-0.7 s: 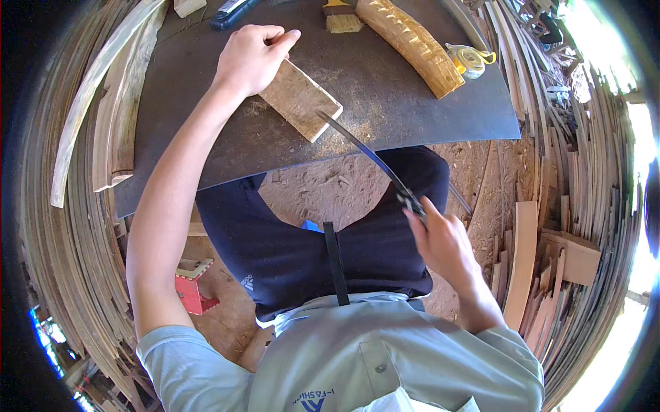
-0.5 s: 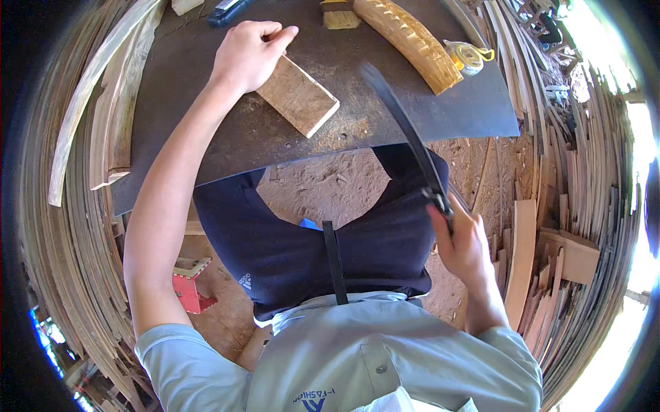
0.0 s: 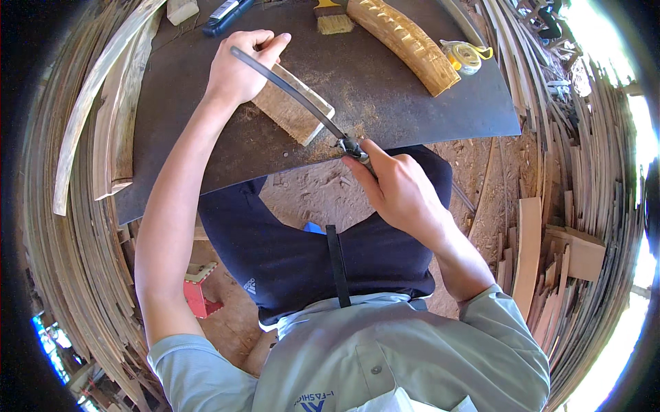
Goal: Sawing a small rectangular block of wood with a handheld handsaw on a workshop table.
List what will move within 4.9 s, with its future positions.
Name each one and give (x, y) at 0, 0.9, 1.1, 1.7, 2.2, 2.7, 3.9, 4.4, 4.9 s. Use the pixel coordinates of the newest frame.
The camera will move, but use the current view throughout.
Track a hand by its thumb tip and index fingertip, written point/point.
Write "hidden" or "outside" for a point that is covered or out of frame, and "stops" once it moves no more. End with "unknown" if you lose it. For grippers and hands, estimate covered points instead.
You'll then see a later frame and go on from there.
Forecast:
handsaw with narrow dark blade: (319, 115) (371, 136) (326, 120) (318, 118) (372, 155) (327, 116) (326, 109) (326, 113) (409, 182)
right hand: (349, 167)/(362, 154) (395, 195)/(411, 198) (356, 171)/(374, 170) (342, 165)/(367, 168) (394, 198)/(409, 198) (356, 163)/(378, 167) (355, 158)/(377, 161) (354, 161)/(379, 165) (427, 224)/(438, 220)

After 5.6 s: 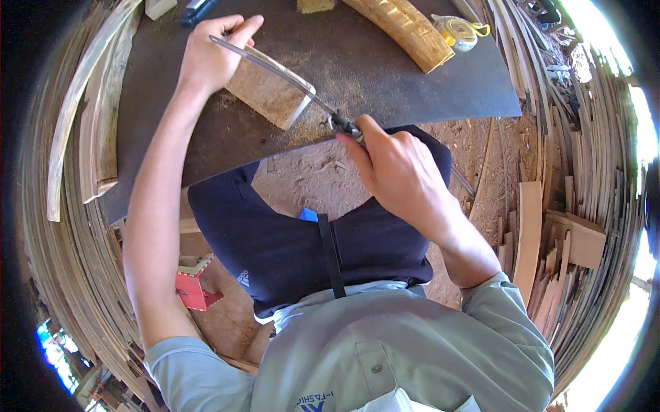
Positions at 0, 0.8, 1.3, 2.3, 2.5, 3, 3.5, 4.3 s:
handsaw with narrow dark blade: (310, 95) (315, 85) (303, 84) (306, 91) (303, 85) (313, 92) (335, 94) (305, 86)
right hand: (342, 141)/(369, 145) (347, 137)/(369, 139) (333, 132)/(359, 136) (335, 138)/(363, 143) (334, 135)/(362, 142) (348, 146)/(372, 149) (368, 148)/(389, 152) (335, 132)/(363, 137)

